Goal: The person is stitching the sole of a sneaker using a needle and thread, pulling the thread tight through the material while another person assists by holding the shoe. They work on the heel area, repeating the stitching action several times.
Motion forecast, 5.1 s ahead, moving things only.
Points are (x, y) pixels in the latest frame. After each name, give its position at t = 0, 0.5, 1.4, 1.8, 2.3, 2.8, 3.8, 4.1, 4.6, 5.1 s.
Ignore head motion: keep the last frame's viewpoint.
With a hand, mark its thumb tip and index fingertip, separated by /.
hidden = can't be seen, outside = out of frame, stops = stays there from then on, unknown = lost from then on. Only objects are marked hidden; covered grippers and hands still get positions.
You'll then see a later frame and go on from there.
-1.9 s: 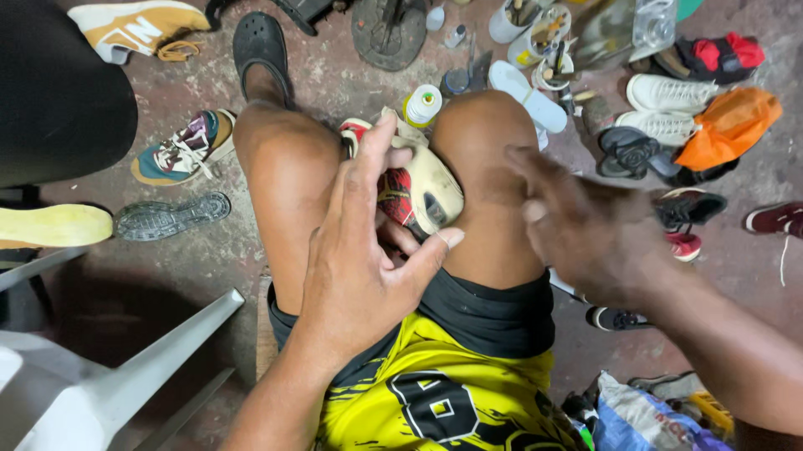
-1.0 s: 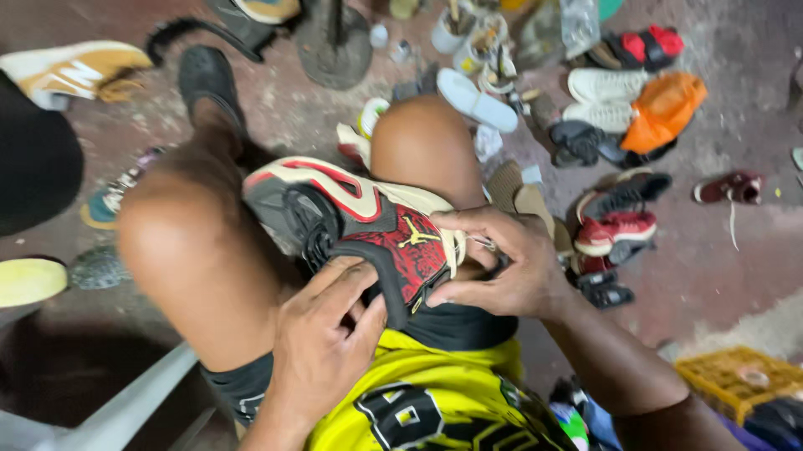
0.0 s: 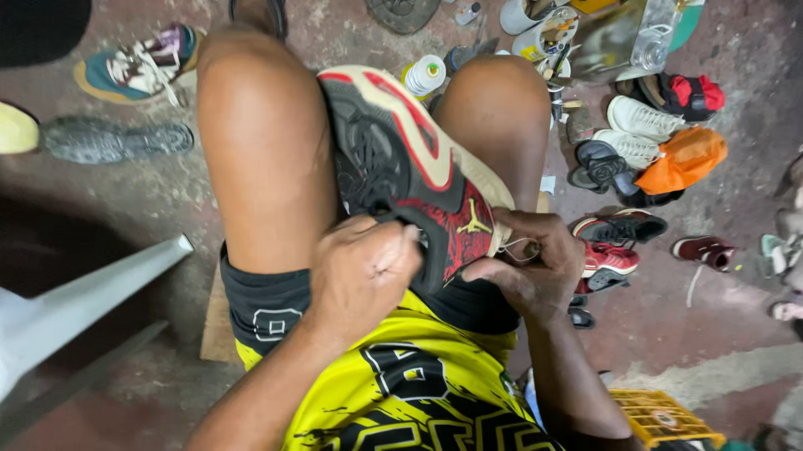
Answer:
red, gray and cream sneaker: (412, 175) (417, 181) (413, 178) (366, 164) (372, 167) (375, 185) (357, 197) (355, 198) (362, 198) (384, 178)
wooden-handled stitching awl: (522, 248) (520, 249) (502, 234) (491, 297) (560, 276) (490, 176) (544, 192) (476, 197) (546, 194) (653, 282)
white stitching thread: (512, 247) (306, 238) (274, 246) (265, 259) (267, 247) (287, 258) (302, 254) (306, 255) (311, 257) (525, 289)
left hand: (413, 239)/(389, 260) (234, 229)/(214, 224) (399, 231)/(397, 239) (404, 297)/(393, 287) (382, 279)/(391, 263) (404, 279)/(410, 243) (385, 290)/(385, 251) (389, 290)/(386, 252) (393, 294)/(391, 257) (372, 273)/(391, 263)
right hand: (466, 274)/(507, 219) (456, 267)/(497, 215) (436, 250)/(470, 193) (436, 314)/(491, 253) (538, 281)/(536, 215) (470, 193)/(470, 183) (510, 203)/(504, 204) (467, 201)/(464, 182) (521, 208)/(512, 206) (597, 297)/(588, 274)

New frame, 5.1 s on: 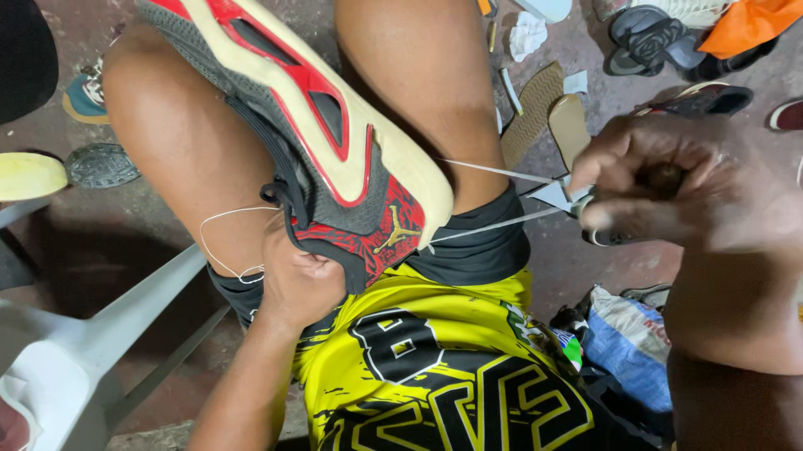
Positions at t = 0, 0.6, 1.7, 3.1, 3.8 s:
red, gray and cream sneaker: (320, 138) (330, 134) (323, 120) (335, 135) (321, 129)
wooden-handled stitching awl: (660, 179) (566, 226) (530, 234) (528, 184) hidden
white stitching thread: (502, 223) (221, 234) (459, 218) (474, 187) (460, 167)
left hand: (338, 242)/(355, 227) (350, 237)/(361, 205) (358, 216)/(352, 207) (359, 234)/(365, 204) (359, 211)/(348, 145)
right hand: (589, 215)/(577, 188) (501, 231)/(507, 222) (484, 236)/(484, 244) (528, 112)/(508, 132) (503, 222)/(487, 182)

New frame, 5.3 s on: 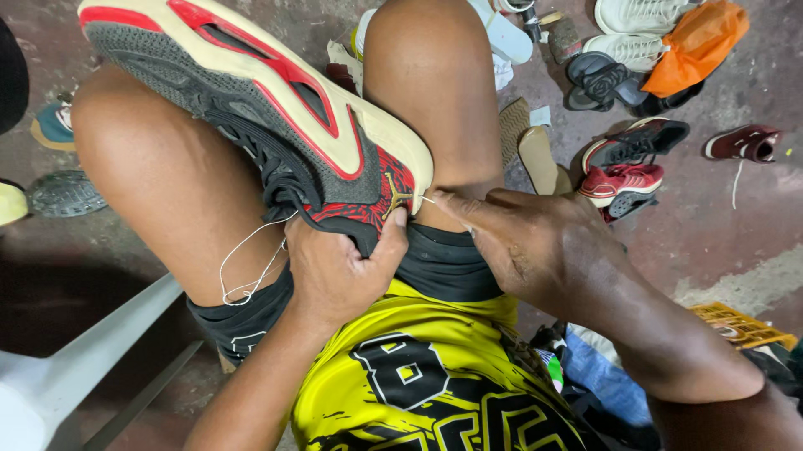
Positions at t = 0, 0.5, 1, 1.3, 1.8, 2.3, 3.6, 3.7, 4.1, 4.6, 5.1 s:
red, gray and cream sneaker: (276, 119) (279, 114) (303, 113) (322, 122) (306, 121) (295, 130) (337, 126) (331, 130) (342, 126) (344, 123) (337, 125)
wooden-handled stitching awl: hidden hidden hidden hidden hidden (454, 182) (538, 179) (530, 188) (529, 173) (525, 169) (521, 166)
white stitching thread: (248, 261) (252, 261) (238, 255) (289, 243) (306, 227) (326, 207) (398, 204) (397, 203) (392, 200) stops
left hand: (400, 212)/(394, 196) (404, 212)/(403, 196) (378, 255)/(357, 240) (190, 298)/(162, 285) (368, 239)/(361, 234) (305, 197)/(316, 191) (392, 259)/(385, 209) (385, 247)/(384, 216) (374, 243)/(372, 214) (381, 242)/(375, 202) (375, 248)/(371, 199)
right hand: (477, 228)/(443, 191) (479, 234)/(444, 192) (455, 203)/(454, 181) (464, 195)/(471, 182) (465, 201)/(468, 182) (464, 188)/(460, 174) (508, 199)/(488, 182) (502, 199)/(483, 184) (499, 188)/(493, 169) (497, 184)/(492, 167) (494, 184)/(488, 165)

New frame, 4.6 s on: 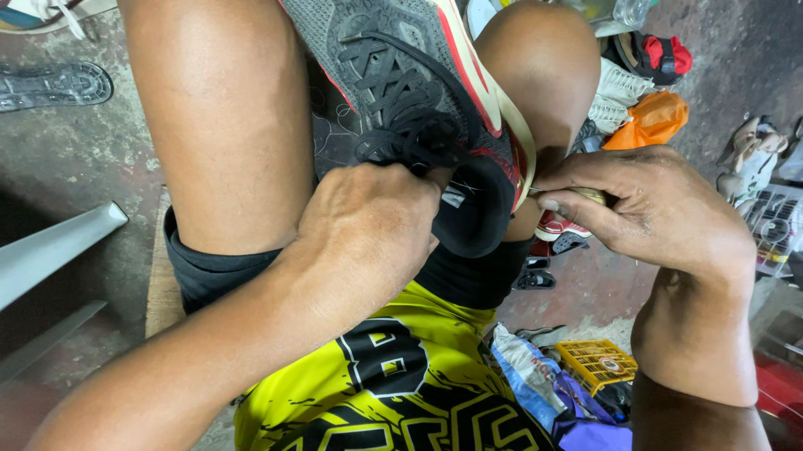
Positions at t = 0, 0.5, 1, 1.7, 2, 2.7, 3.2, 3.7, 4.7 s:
red, gray and cream sneaker: (420, 100) (412, 100) (419, 100) (385, 103) (381, 100) (390, 93) (369, 98) (390, 94) (616, 94)
wooden-handled stitching awl: (580, 194) (576, 191) (580, 190) (589, 194) (584, 195) (586, 197) (584, 195) (589, 195) outside
white stitching thread: (452, 190) (448, 185) (441, 183) (457, 203) (452, 212) (455, 217) (454, 229) (463, 211) hidden
left hand: (428, 231)/(430, 189) (421, 235)/(428, 184) (425, 234)/(428, 167) (433, 251)/(418, 204) (434, 257)/(420, 212) (435, 260)/(422, 216) (440, 264)/(430, 227) (445, 251)/(427, 213) (601, 30)/(536, 88)
right hand: (551, 202)/(543, 186) (546, 201)/(539, 183) (550, 196)/(541, 181) (555, 205)/(548, 189) (556, 204)/(547, 189) (565, 208)/(559, 194) (562, 211)/(552, 194) (564, 206)/(558, 193) outside/(798, 79)

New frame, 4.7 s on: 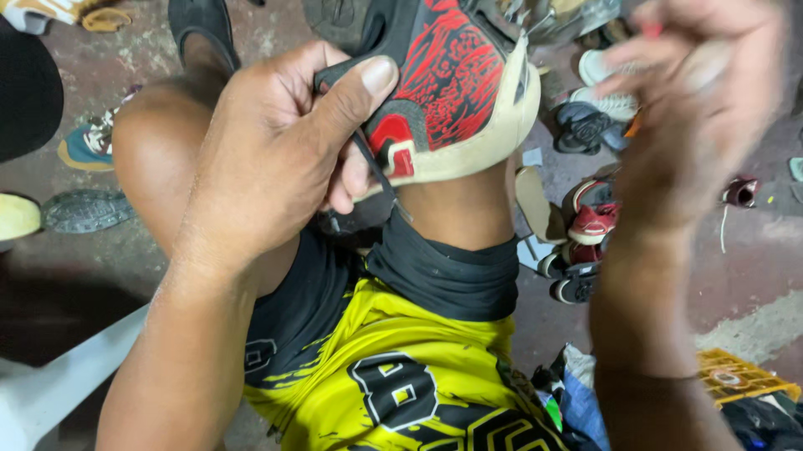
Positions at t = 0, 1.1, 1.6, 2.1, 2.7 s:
red, gray and cream sneaker: (433, 106) (398, 109) (390, 105) stops
wooden-handled stitching awl: (557, 13) outside outside outside outside
left hand: (382, 72)/(376, 120) (401, 136)/(319, 23) (392, 145)/(306, 29) (391, 142)/(310, 38) (386, 144)/(317, 45)
right hand: (688, 61)/(672, 22) (444, 118)/(446, 61) (422, 131)/(441, 64) stops

